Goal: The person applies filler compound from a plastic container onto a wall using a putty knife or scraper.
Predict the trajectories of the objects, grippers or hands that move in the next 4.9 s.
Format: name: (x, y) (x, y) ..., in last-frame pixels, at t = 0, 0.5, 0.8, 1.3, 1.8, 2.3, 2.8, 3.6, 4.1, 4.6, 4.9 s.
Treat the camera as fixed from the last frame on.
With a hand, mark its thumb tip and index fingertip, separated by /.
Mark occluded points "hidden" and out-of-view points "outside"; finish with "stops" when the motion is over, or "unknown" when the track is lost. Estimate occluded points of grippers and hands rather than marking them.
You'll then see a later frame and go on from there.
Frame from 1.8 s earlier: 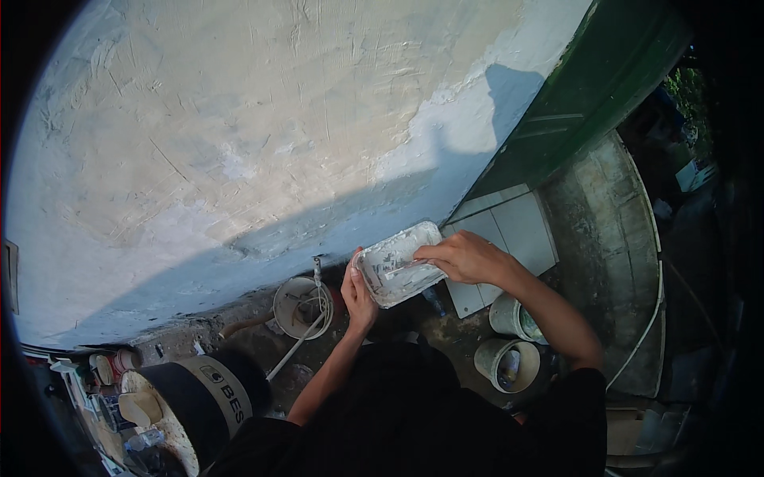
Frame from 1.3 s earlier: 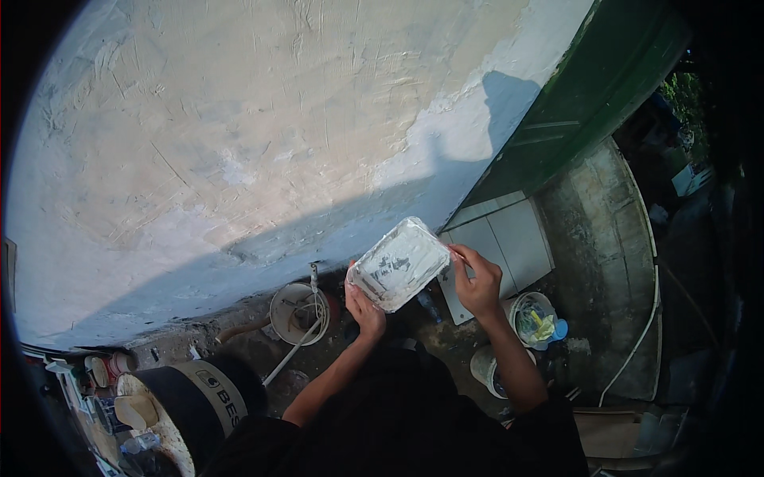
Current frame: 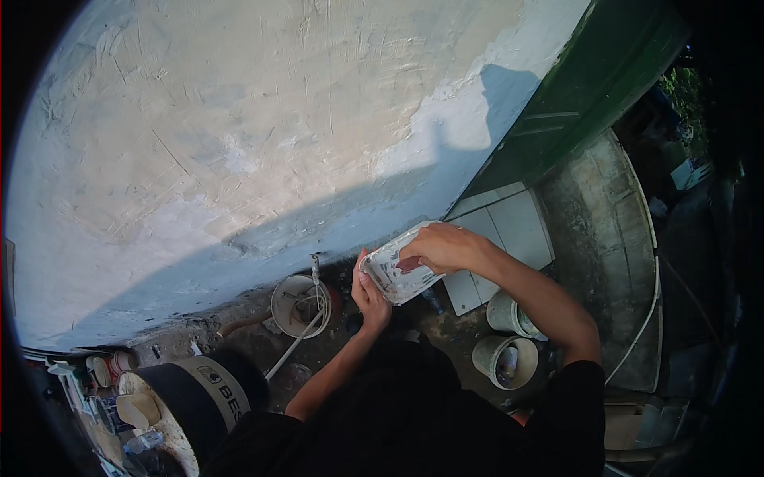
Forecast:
white rectangular plastic container: (405, 264) (407, 263) (402, 266) (400, 262) (404, 258) (399, 248) (386, 247) (363, 258) (363, 259) (358, 262) (346, 271)
red putty scraper: (409, 262) (410, 271) (413, 271) (413, 267) (419, 266) (431, 224) (430, 125) (419, 165) (465, 144) (430, 130) (422, 161)
left hand: (363, 272)/(365, 252) (364, 270)/(371, 252) (366, 271)/(370, 254) (363, 270)/(368, 255) (364, 267)/(372, 253) (356, 253)/(367, 243) (341, 255)/(353, 248) (319, 272)/(330, 263) (318, 274)/(329, 263) (312, 278)/(323, 267) (300, 289)/(312, 277)
right hand: (425, 257)/(409, 262) (418, 263)/(404, 265) (420, 268)/(405, 267) (416, 267)/(401, 264) (419, 264)/(406, 259) (437, 227)/(427, 215) (441, 147)/(439, 133) (436, 171)/(434, 163) (474, 150)/(473, 143) (432, 152)/(419, 136) (422, 179)/(413, 163)

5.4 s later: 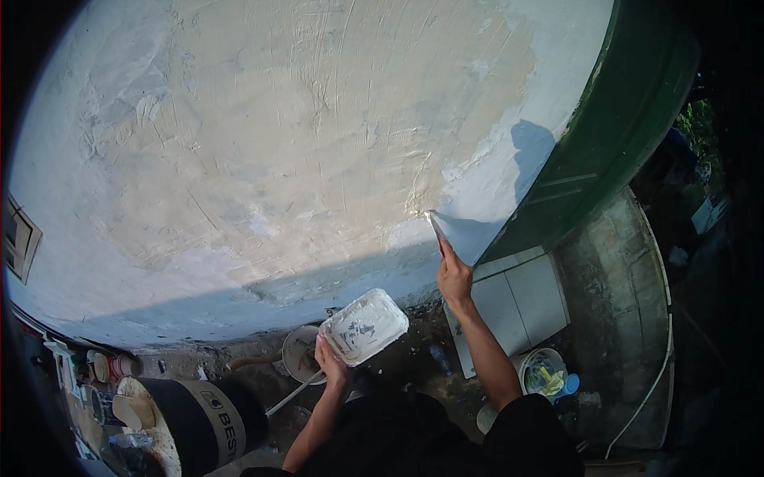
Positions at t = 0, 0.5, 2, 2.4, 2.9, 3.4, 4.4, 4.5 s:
white rectangular plastic container: (364, 327) (358, 327) (346, 338) (349, 339) (358, 337) (354, 339) (402, 327) (408, 328)
red putty scraper: (438, 235) (404, 239) (444, 213) (413, 245) (437, 208) (413, 252) (448, 312) (449, 324)
left hand: (318, 338)/(331, 330) (312, 338)/(325, 328) (301, 348)/(313, 339) (304, 350)/(316, 341) (311, 344)/(324, 335) (309, 347)/(321, 338) (364, 330)/(368, 319) (373, 332)/(376, 322)
right hand: (446, 257)/(445, 238) (402, 251)/(407, 237) (448, 236)/(443, 216) (412, 263)/(406, 244) (444, 231)/(436, 210) (419, 270)/(412, 252) (456, 312)/(456, 308) (457, 325)/(458, 319)

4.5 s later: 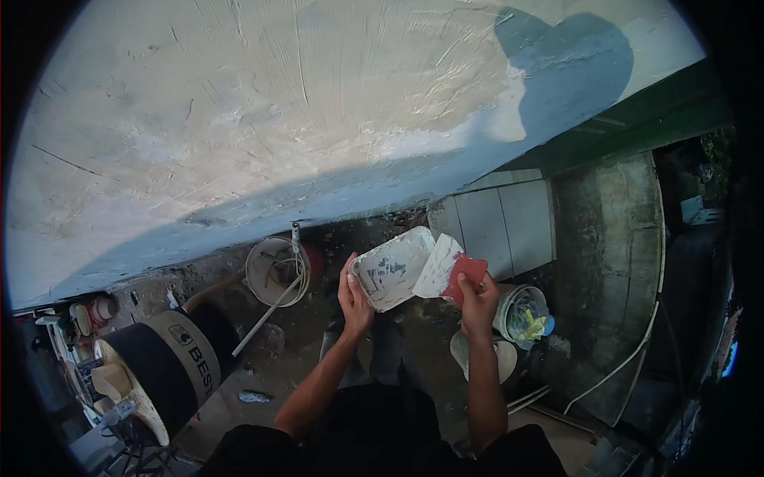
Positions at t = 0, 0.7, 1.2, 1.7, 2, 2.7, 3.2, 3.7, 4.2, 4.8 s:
white rectangular plastic container: (395, 268) (408, 269) (407, 263) (403, 259) (404, 260) (400, 258) (401, 258) (401, 257) (387, 250) (364, 263)
red putty scraper: (451, 272) (439, 282) (442, 262) (434, 254) (430, 255) (415, 248) (400, 246) (406, 255) (475, 180) (380, 186)
left hand: (349, 275)/(354, 257) (372, 276)/(373, 259) (367, 263)/(371, 248) (364, 252)/(368, 237) (364, 251)/(368, 237) (364, 245)/(369, 232) (362, 244)/(368, 233) (358, 243)/(369, 236) (339, 239)/(352, 232) (325, 252)/(337, 245)
right hand: (462, 276)/(463, 267) (447, 282)/(450, 274) (451, 261)/(451, 254) (443, 253)/(443, 248) (438, 252)/(441, 248) (425, 245)/(430, 243) (418, 248)/(415, 242) (423, 261)/(416, 251) (468, 199)/(478, 182) (375, 211)/(380, 186)

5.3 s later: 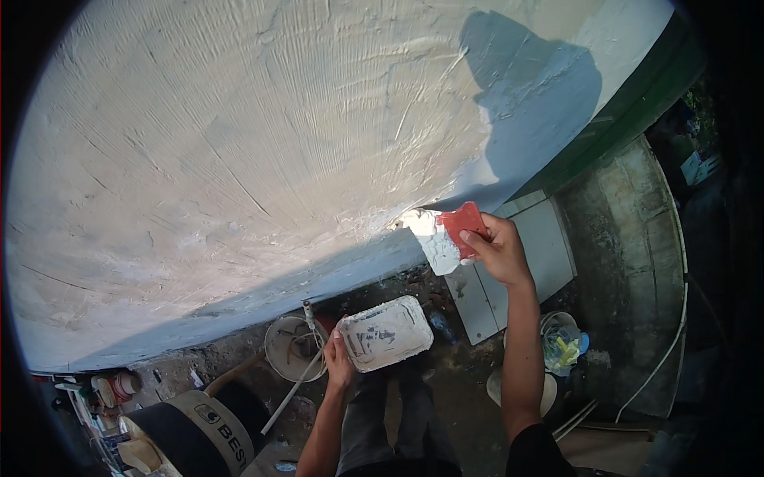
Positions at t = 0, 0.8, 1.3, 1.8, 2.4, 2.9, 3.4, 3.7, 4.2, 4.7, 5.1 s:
white rectangular plastic container: (386, 333) (401, 318) (386, 339) (371, 357) (379, 362) (373, 363) (371, 367) (367, 370) (363, 371) (357, 373) (356, 374)
red putty scraper: (450, 234) (499, 224) (449, 213) (374, 258) (379, 243) (434, 253) (387, 249) (400, 265) (369, 242) (404, 254) (371, 252)
left hand: (336, 332)/(349, 320) (353, 316)/(373, 316) (339, 340)/(355, 336) (329, 353)/(345, 351) (333, 363)/(351, 361) (326, 363)/(345, 363) (324, 367)/(343, 366) (321, 369)/(339, 368) (314, 371)/(333, 370) stops
right hand: (465, 232)/(458, 224) (516, 234)/(515, 222) (438, 234)/(443, 218) (377, 285)/(375, 266) (370, 267)/(363, 251) (426, 274)/(432, 271) (386, 273)/(373, 259) (401, 285)/(395, 276) (365, 267)/(349, 249) (404, 279)/(399, 270) (374, 276)/(361, 262)

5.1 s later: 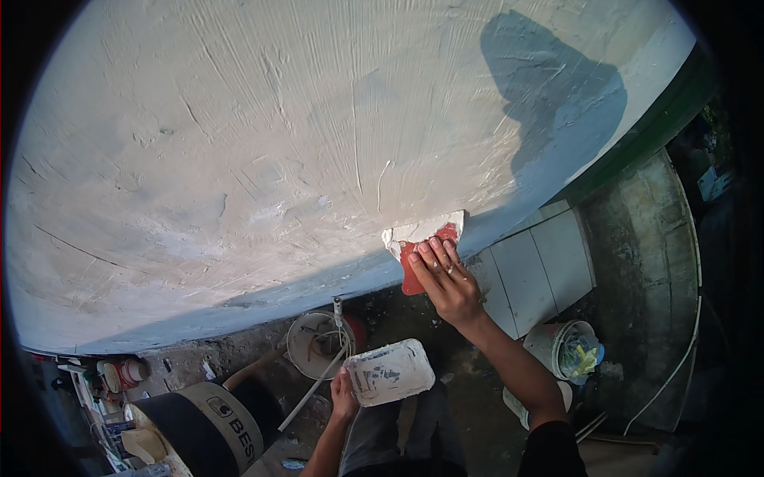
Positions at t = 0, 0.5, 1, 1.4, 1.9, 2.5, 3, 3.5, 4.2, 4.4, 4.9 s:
white rectangular plastic container: (389, 372) (387, 372) (383, 373) (382, 373) (400, 372) (376, 381) (374, 385) (383, 383) (440, 348) (453, 341) (437, 350)
red putty scraper: (425, 246) (479, 247) (400, 253) (444, 267) (402, 225) (391, 270) (340, 248) (415, 286) (595, 187) (697, 98) (607, 87)
left hand: (342, 369)/(360, 368) (340, 368)/(357, 368) (335, 369)/(354, 369) (335, 368)/(353, 370) (352, 368)/(368, 368) (328, 379)/(345, 376) (330, 379)/(347, 376) (337, 377)/(355, 381) (388, 345)/(408, 345) (398, 341)/(418, 338) (383, 356)/(403, 350)
right hand: (425, 271)/(415, 255) (473, 272)/(478, 262) (405, 282)/(392, 264) (451, 283)/(446, 269) (406, 266)/(382, 250) (407, 291)/(398, 269) (342, 260)/(351, 246) (421, 291)/(422, 286) (606, 203)/(605, 190) (698, 130)/(705, 107) (598, 115)/(603, 77)

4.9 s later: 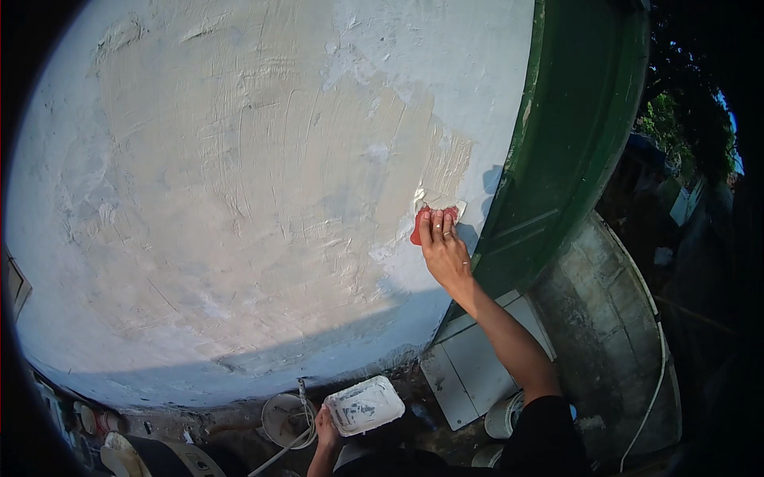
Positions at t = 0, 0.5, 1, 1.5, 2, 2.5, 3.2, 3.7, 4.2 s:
white rectangular plastic container: (364, 405) (357, 406) (354, 403) (347, 406) (348, 407) (336, 409) (330, 412) stops
red putty scraper: (436, 218) (426, 266) (458, 156) (412, 270) (447, 128) (397, 282) (388, 245) (402, 283) (414, 263)
left hand: (324, 406)/(340, 404) (314, 406)/(331, 406) (311, 403)/(326, 402) (305, 404)/(321, 403) (304, 405)/(319, 404) (291, 408)/(307, 408) (287, 411)/(304, 411) stops
right hand: (431, 239)/(431, 213) (427, 288)/(425, 266) (482, 177)/(467, 155) (420, 289)/(407, 275) (468, 149)/(455, 128) (402, 303)/(389, 290) (391, 270)/(377, 255) (411, 293)/(408, 280) (419, 256)/(419, 251)

